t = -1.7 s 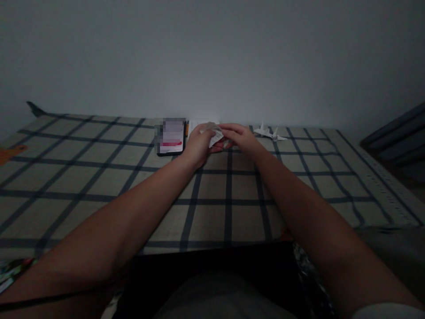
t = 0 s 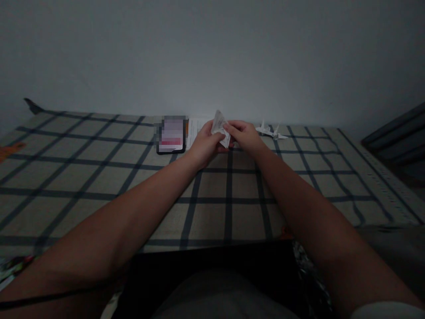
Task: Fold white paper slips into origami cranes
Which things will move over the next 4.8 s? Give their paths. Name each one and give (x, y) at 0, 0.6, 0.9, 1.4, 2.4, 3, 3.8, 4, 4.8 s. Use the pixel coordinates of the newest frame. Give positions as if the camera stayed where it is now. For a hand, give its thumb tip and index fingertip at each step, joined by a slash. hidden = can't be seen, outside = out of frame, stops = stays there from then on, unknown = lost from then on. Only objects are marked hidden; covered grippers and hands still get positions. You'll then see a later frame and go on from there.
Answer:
partly folded white origami paper: (221, 128) (221, 132) (221, 131) (218, 131) (213, 128) (212, 127) (212, 129) (211, 128) (219, 135)
left hand: (227, 137)/(225, 122) (226, 139)/(224, 117) (229, 133)/(224, 118) (225, 133)/(218, 117) (224, 120)/(206, 106) (220, 121)/(205, 103) (219, 120)/(204, 105) (217, 118)/(202, 105) (223, 134)/(223, 127)
right hand: (221, 125)/(219, 130) (219, 127)/(218, 124) (219, 127)/(218, 124) (219, 129)/(220, 122) (216, 133)/(221, 142) (216, 133)/(221, 144) (217, 136)/(222, 146) (216, 138)/(223, 147) (219, 132)/(217, 129)

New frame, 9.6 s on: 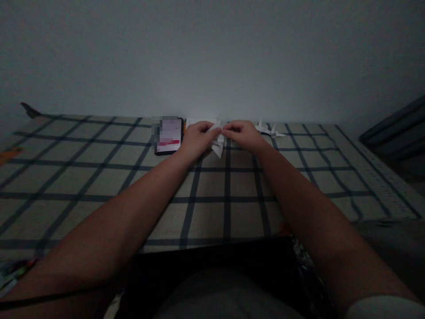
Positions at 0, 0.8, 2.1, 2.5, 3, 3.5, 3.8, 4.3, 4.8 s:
partly folded white origami paper: (218, 140) (217, 140) (217, 132) (219, 131) (216, 140) (216, 143) (217, 144) (216, 146) (218, 139)

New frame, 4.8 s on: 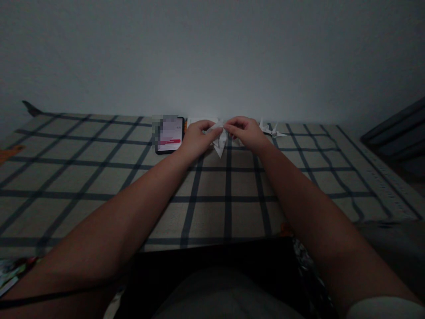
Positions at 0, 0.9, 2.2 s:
partly folded white origami paper: (219, 138) (219, 131) (219, 125)
left hand: (222, 128)/(219, 133) (223, 131)/(221, 123) (223, 130)/(218, 122)
right hand: (221, 127)/(224, 129) (221, 127)/(223, 125) (223, 124)/(232, 126)

